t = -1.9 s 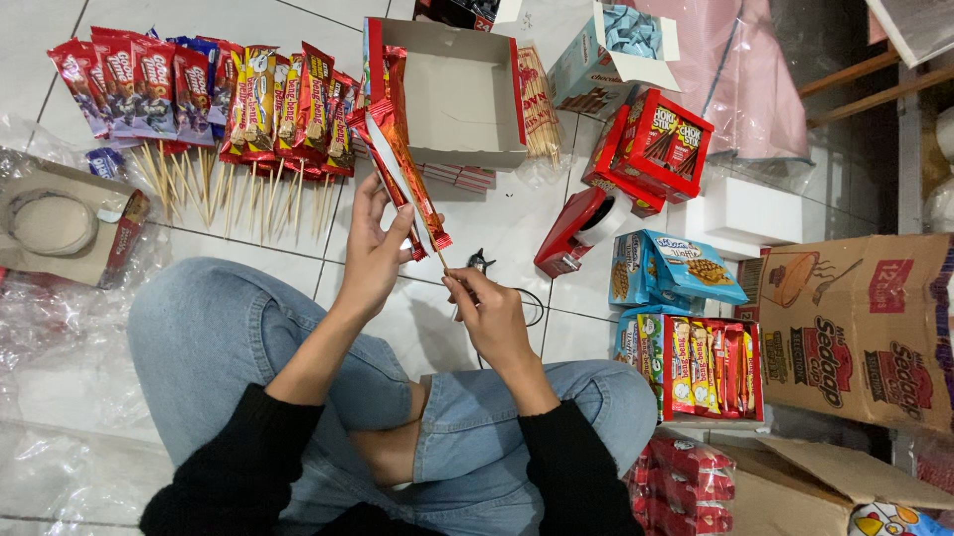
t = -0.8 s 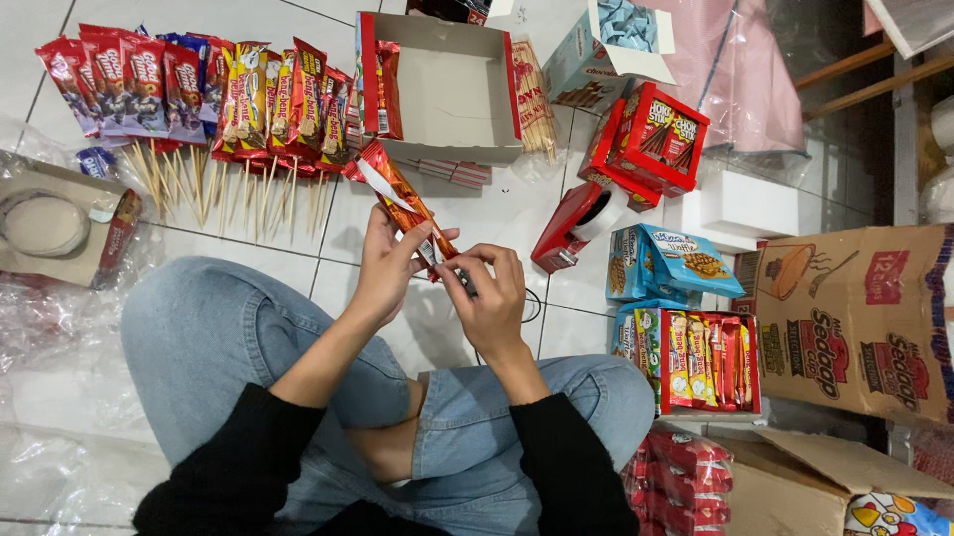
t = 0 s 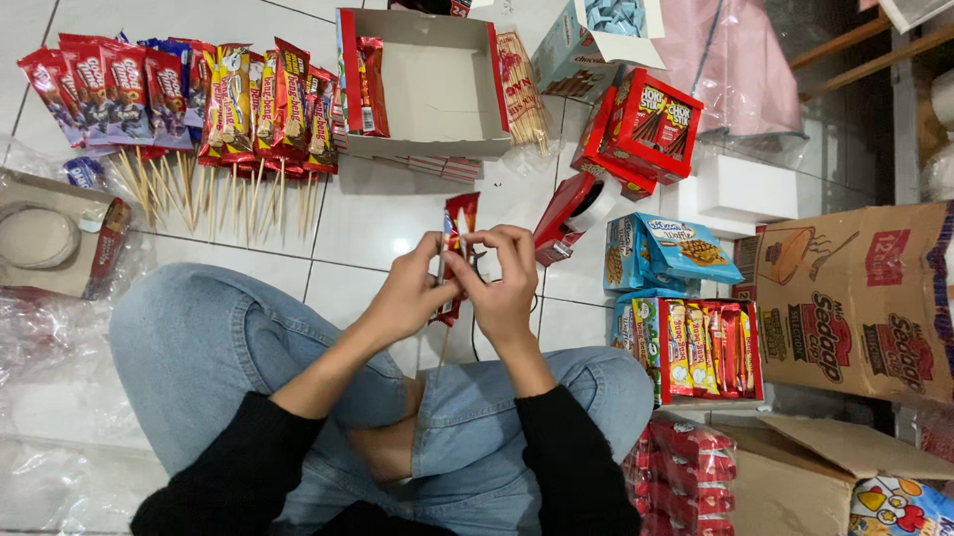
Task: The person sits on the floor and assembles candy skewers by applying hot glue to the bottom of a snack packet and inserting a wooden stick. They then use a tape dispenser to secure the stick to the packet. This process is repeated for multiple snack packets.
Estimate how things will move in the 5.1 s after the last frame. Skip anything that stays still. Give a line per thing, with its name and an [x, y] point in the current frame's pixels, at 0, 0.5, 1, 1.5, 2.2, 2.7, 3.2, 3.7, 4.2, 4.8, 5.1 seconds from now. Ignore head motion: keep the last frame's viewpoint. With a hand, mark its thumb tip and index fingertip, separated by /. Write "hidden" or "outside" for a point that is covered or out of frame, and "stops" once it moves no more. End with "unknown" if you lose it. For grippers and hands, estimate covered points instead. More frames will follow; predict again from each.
red and yellow snack packet: [455, 256] [463, 268] [463, 260] [444, 236] [427, 221] [440, 228] [452, 231] [453, 239] [457, 247] [469, 251] [470, 247]
left hand: [458, 283]/[454, 255] [461, 290]/[464, 260] [467, 286]/[474, 254] [455, 259]/[452, 230] [440, 238]/[436, 215] [450, 252]/[448, 226] [459, 261]/[450, 224] [463, 267]/[457, 229] [468, 279]/[466, 238] [474, 289]/[463, 221] [470, 280]/[451, 222]
right hand: [447, 250]/[471, 235] [484, 235]/[486, 235] [507, 222]/[519, 218] [570, 242]/[564, 245] [563, 249]/[554, 254] [523, 270]/[522, 268] [485, 236]/[483, 226] [469, 237]/[465, 229] [469, 239]/[573, 198] [494, 232]/[531, 198] [518, 226]/[542, 192]

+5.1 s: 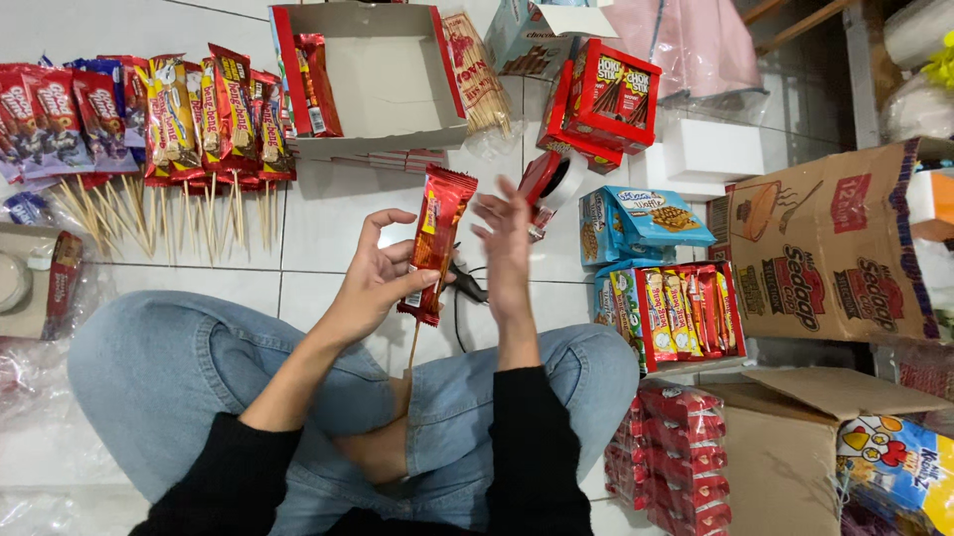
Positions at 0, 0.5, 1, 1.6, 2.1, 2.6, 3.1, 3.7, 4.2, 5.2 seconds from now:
red and yellow snack packet: [435, 243] [424, 235] [412, 229] [413, 228] [415, 228] [432, 244] [439, 256] [437, 252] [420, 226] [409, 203]
wooden skewer: [414, 341] [413, 338] [410, 334] [412, 333] [413, 332] [415, 342] [407, 353] [416, 352] [438, 330] [421, 313]
left hand: [439, 277]/[413, 219] [434, 284]/[431, 226] [421, 280]/[415, 219] [425, 281]/[418, 220] [427, 279]/[418, 221] [438, 293]/[438, 229] [436, 299]/[445, 239] [441, 303]/[440, 229] [430, 293]/[415, 205] [419, 273]/[388, 208]
right hand: [483, 216]/[505, 178] [545, 223]/[543, 230] [539, 226]/[537, 231] [523, 238]/[525, 242] [521, 234]/[525, 234] [443, 273]/[444, 269] [434, 279]/[432, 271] [445, 258]/[510, 209] [565, 229]/[561, 228] [526, 243]/[522, 244]

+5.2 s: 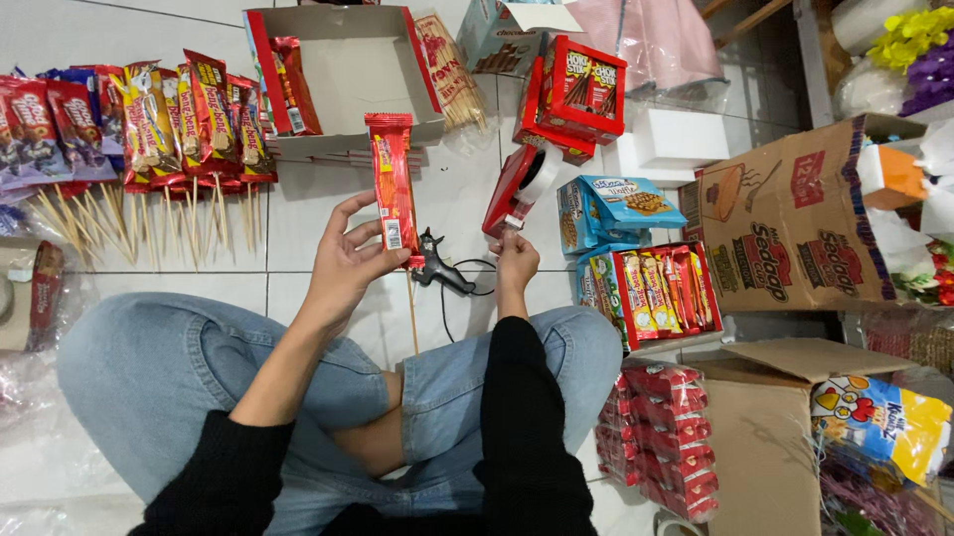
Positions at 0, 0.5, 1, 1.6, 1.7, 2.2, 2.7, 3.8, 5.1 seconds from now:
red and yellow snack packet: [395, 189] [396, 193] [418, 214] [425, 219] [428, 219] [426, 207] [409, 201] [311, 141] [182, 108]
wooden skewer: [411, 295] [412, 299] [403, 311] [406, 315] [408, 315] [413, 310] [412, 305] [356, 253] [172, 205]
left hand: [408, 255]/[374, 196] [410, 260]/[368, 195] [415, 280]/[388, 209] [419, 288]/[395, 214] [422, 290]/[398, 216] [420, 279]/[395, 211] [409, 249]/[384, 208] [336, 182]/[330, 158] [193, 56]/[166, 23]
right hand: [510, 232]/[506, 234] [506, 238]/[508, 241] [425, 261]/[419, 260] [419, 268]/[417, 241] [421, 265]/[441, 193] [424, 241]/[483, 180] [425, 239]/[457, 194] [401, 251]/[420, 212] [403, 203]/[409, 214]

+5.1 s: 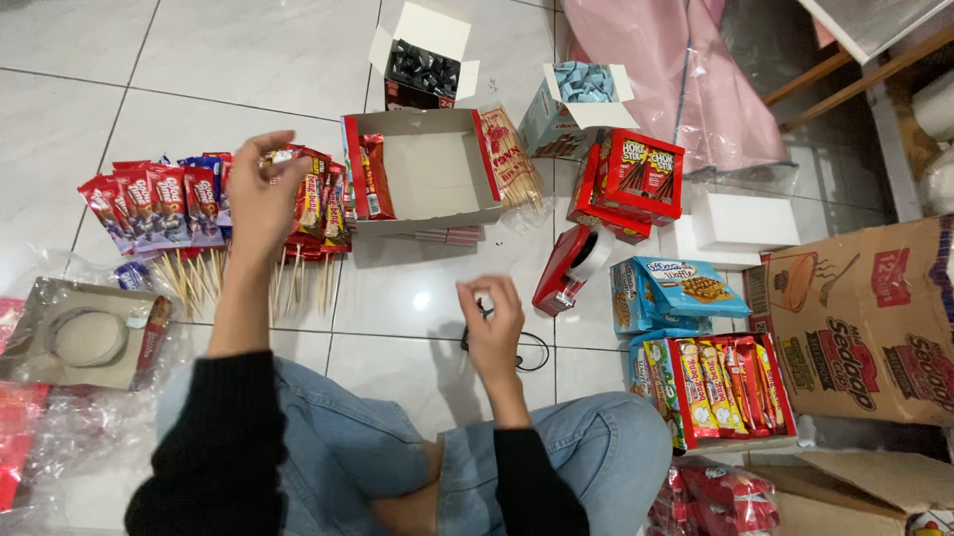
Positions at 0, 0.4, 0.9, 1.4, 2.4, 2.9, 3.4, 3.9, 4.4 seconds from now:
red and yellow snack packet: [376, 177] [376, 177] [407, 144] [454, 294] [434, 291] [441, 290] [436, 286] [427, 280] [423, 277]
left hand: [305, 160]/[288, 135] [316, 241]/[312, 227] [327, 233]/[323, 214] [449, 298]/[440, 262] [408, 259]/[422, 233] [434, 268]/[438, 242] [410, 252]/[437, 261] [382, 253]/[410, 249] [380, 248]/[403, 241]
right hand: [462, 283]/[466, 292] [369, 203]/[395, 185] [415, 192]/[426, 168] [459, 329]/[448, 305] [445, 325]/[451, 301] [447, 321]/[449, 286] [450, 317]/[425, 294] [447, 308]/[454, 321] [456, 302]/[458, 279]

